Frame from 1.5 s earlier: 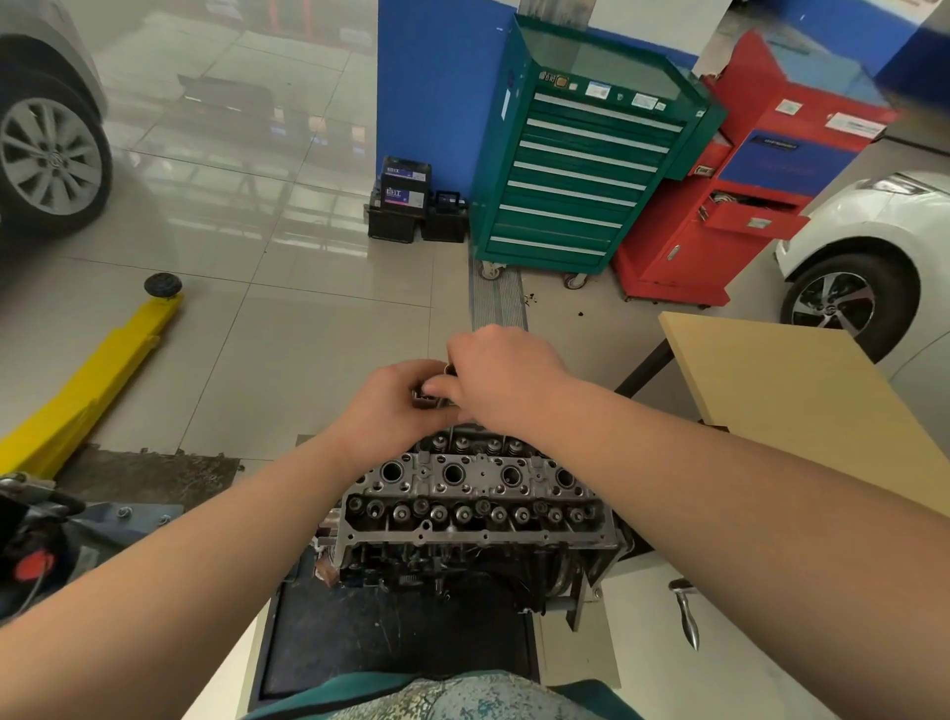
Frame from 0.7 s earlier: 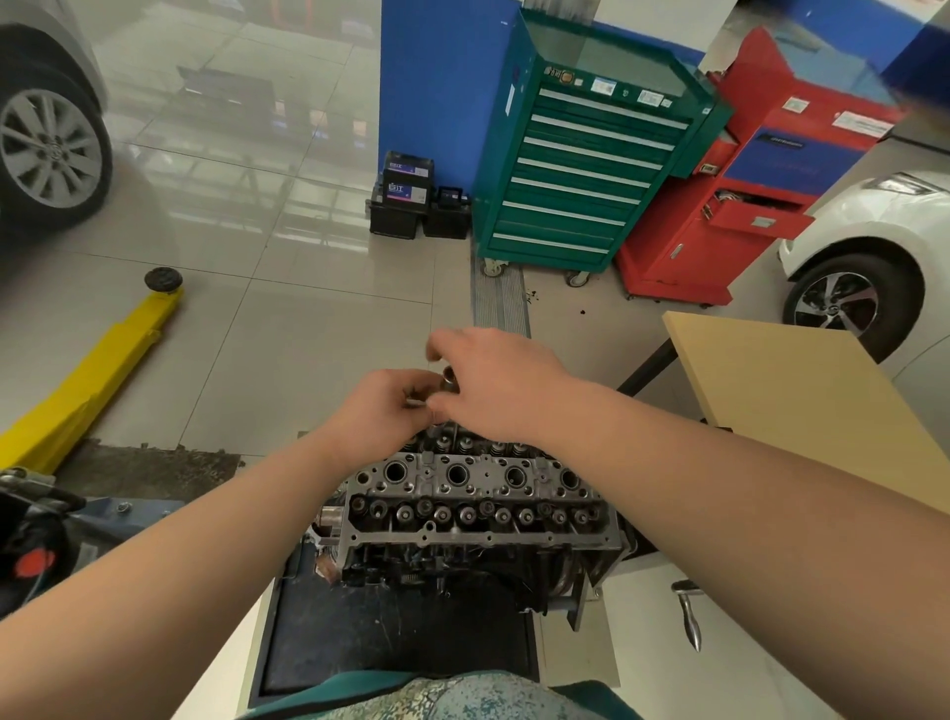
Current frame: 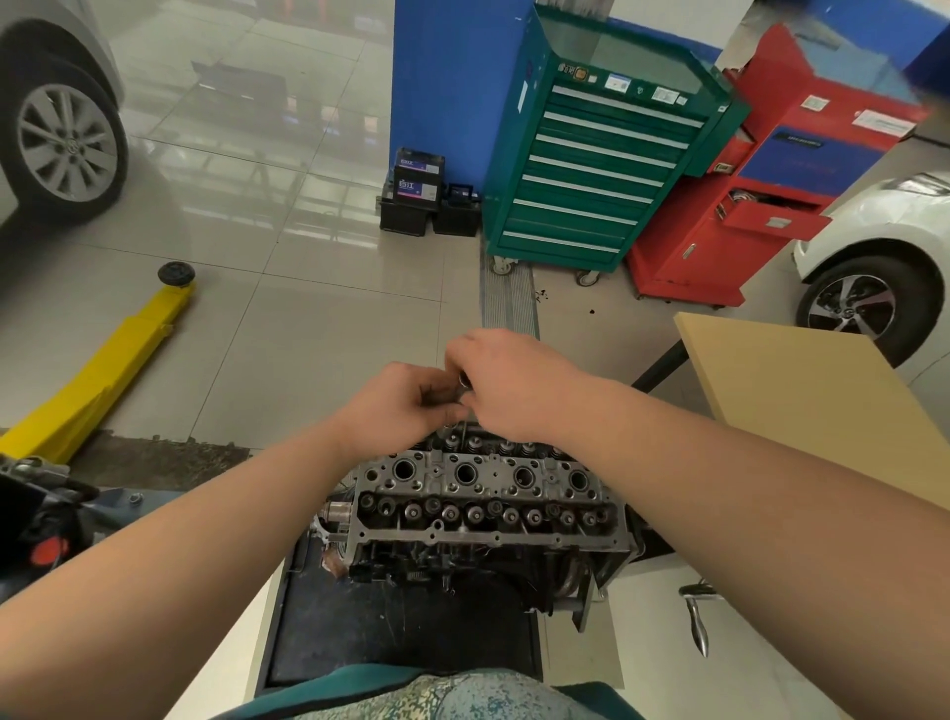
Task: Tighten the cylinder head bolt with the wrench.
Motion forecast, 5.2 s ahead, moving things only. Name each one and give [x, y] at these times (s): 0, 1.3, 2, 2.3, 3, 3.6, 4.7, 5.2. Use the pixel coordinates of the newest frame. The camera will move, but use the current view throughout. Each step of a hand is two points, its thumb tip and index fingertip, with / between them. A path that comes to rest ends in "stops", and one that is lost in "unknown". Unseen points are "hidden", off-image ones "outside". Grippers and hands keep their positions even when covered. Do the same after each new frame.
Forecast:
chrome socket wrench extension: [463, 390] [461, 384] [463, 381] [462, 378] [461, 378] [461, 385] hidden [443, 376]
left hand: [464, 412]/[460, 413] [462, 412]/[452, 412] [466, 420]/[461, 411] [464, 419]/[464, 403] [462, 415]/[464, 405] [457, 411]/[454, 414] [458, 414]/[459, 414] [374, 419]/[364, 379]
right hand: [451, 404]/[455, 377] [454, 397]/[460, 372] [438, 384]/[478, 373] [440, 371]/[481, 365] [448, 375]/[483, 380] [451, 392]/[467, 368] [446, 381]/[466, 363] [440, 349]/[449, 337]

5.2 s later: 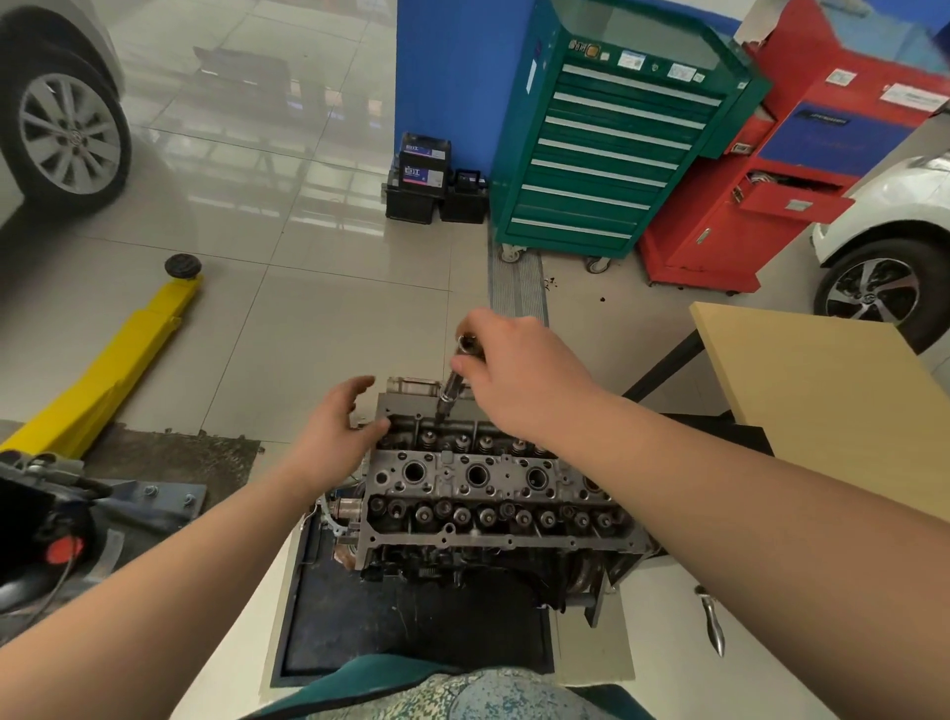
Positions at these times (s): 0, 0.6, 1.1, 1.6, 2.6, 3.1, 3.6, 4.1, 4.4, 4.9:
chrome socket wrench extension: [454, 380] [394, 390] [382, 393] [381, 386] [386, 381] [389, 392] [390, 387] [392, 375] [390, 376] [395, 390]
left hand: [383, 421]/[372, 379] [378, 446]/[383, 414] [380, 453]/[386, 413] [393, 435]/[382, 394] [406, 398]/[404, 379] [398, 398]/[386, 385] [396, 401]/[399, 368] [391, 407]/[386, 389] [398, 408]/[392, 394] [404, 411]/[403, 390]
right hand: [451, 352]/[460, 339] [402, 364]/[395, 340] [391, 380]/[370, 354] [349, 374]/[406, 363] [400, 377]/[397, 350] [357, 375]/[407, 356] [388, 384]/[394, 355] [349, 379]/[398, 361] [352, 379]/[403, 362] [393, 400]/[394, 368]

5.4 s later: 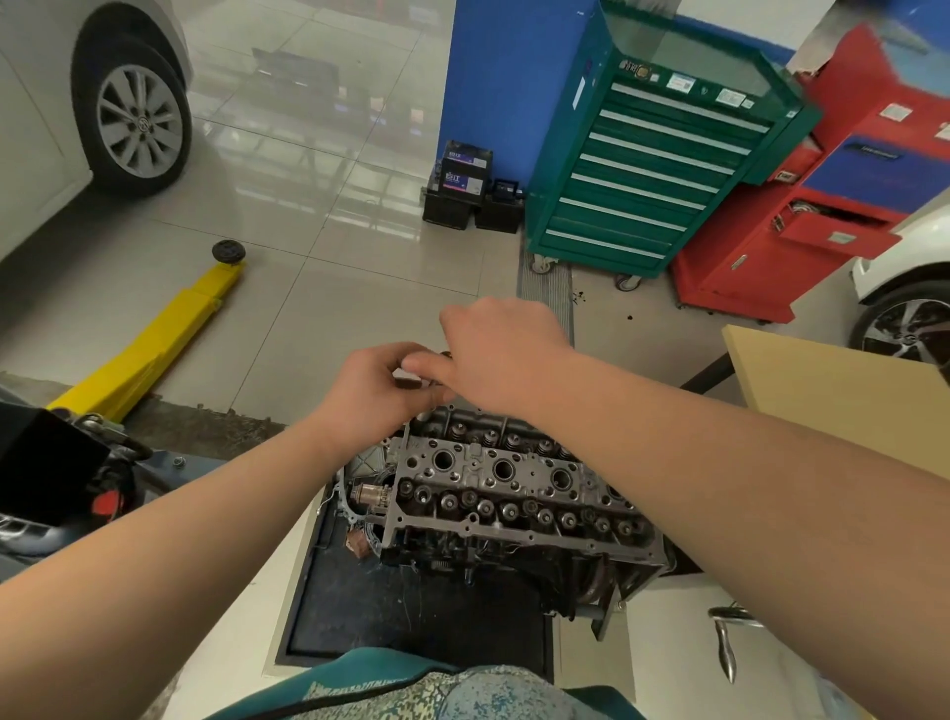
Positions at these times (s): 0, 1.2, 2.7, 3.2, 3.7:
chrome socket wrench extension: [433, 382] [424, 387] [426, 363] [421, 374] [416, 385]
right hand: [406, 355]/[457, 347] [418, 367]/[436, 354] [402, 356]/[450, 351] [395, 354]/[437, 351] [419, 343]/[454, 358]

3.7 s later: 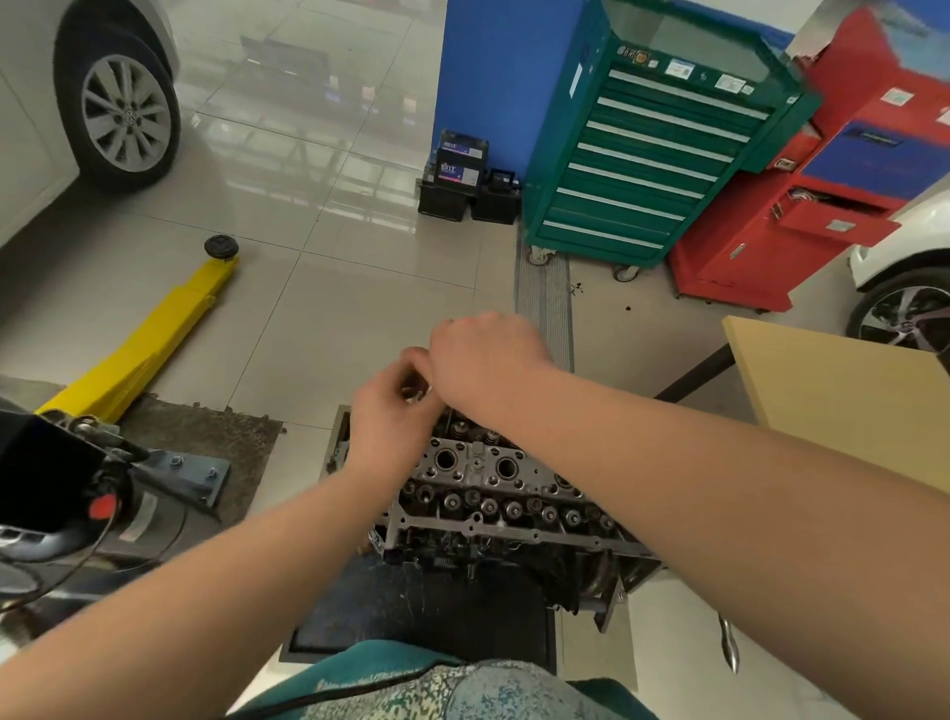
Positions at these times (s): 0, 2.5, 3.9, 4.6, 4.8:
left hand: [442, 388]/[441, 386] [439, 395]/[446, 403] [447, 388]/[444, 366] [447, 393]/[447, 395] [442, 393]/[447, 376]
right hand: [420, 343]/[456, 358] [418, 346]/[444, 355] [407, 346]/[434, 344] [430, 376]/[425, 354] [432, 350]/[435, 333]

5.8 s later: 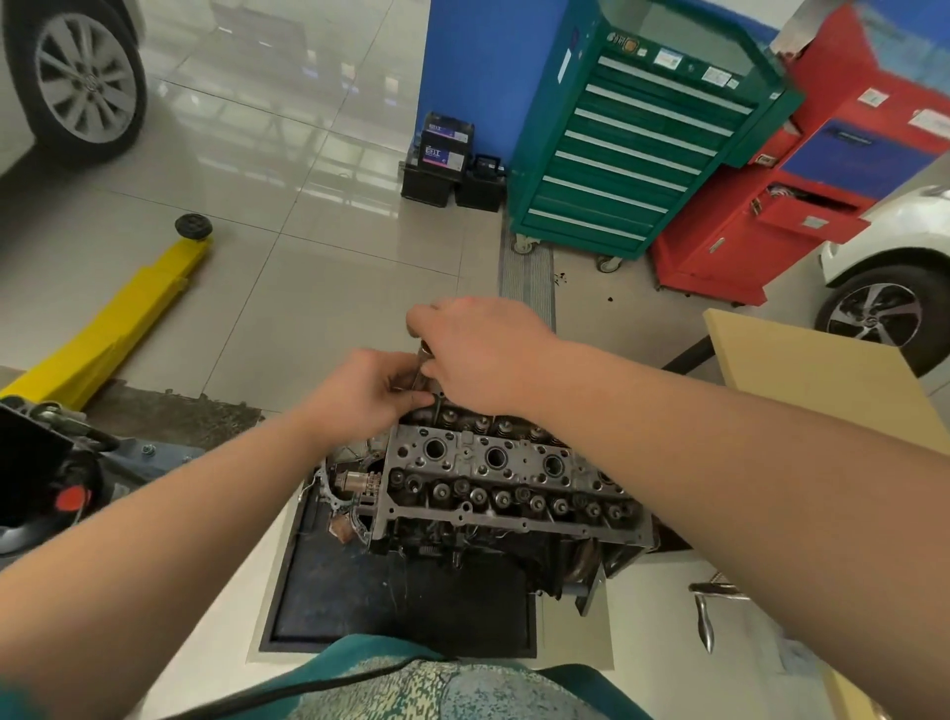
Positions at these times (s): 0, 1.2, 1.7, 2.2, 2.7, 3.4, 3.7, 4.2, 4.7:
chrome socket wrench extension: [423, 371] [485, 458] [436, 466] [422, 455] [419, 455] [407, 450] [420, 445] [415, 429] [414, 446]
left hand: [425, 399]/[427, 394] [399, 521]/[373, 480] [390, 499]/[379, 475] [394, 506]/[388, 463] [396, 502]/[389, 460] [402, 484]/[382, 458] [432, 474]/[424, 454] [407, 457]/[417, 454] [420, 457]/[416, 450]
right hand: [420, 358]/[421, 333] [496, 419]/[472, 398] [458, 432]/[433, 415] [442, 422]/[412, 401] [446, 424]/[413, 402] [414, 436]/[402, 412] [392, 439]/[427, 414] [374, 437]/[432, 407] [414, 456]/[416, 422]

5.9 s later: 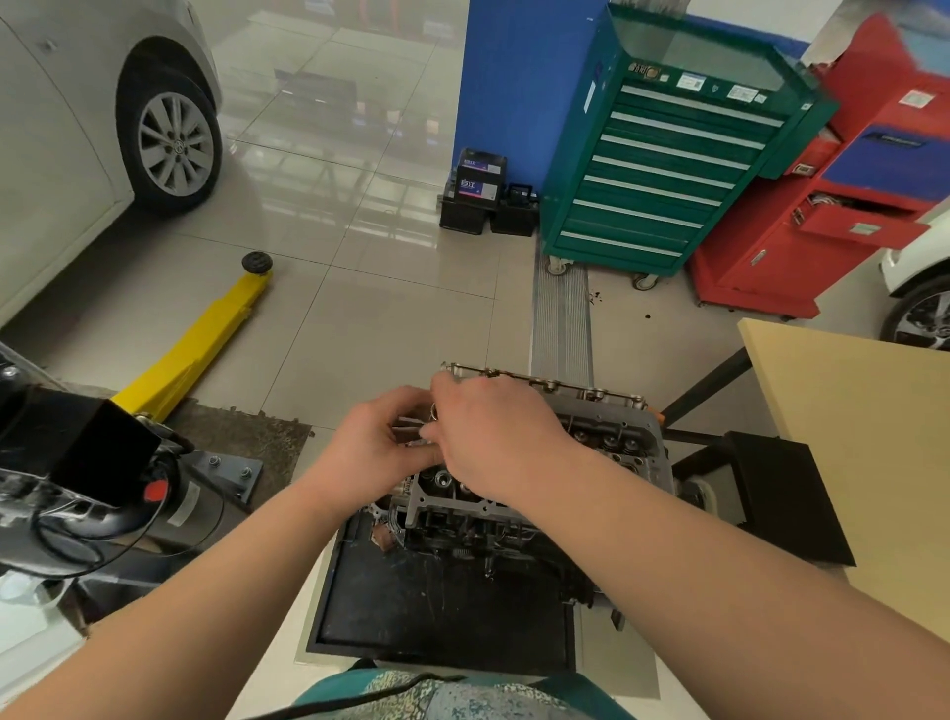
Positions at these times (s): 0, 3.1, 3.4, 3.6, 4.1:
chrome socket wrench extension: [433, 420] hidden [421, 420] [415, 438] [424, 436]
right hand: [423, 422]/[443, 399] [444, 418]/[444, 402] [494, 424]/[514, 386] [662, 453]/[680, 447] [650, 473]/[670, 466]

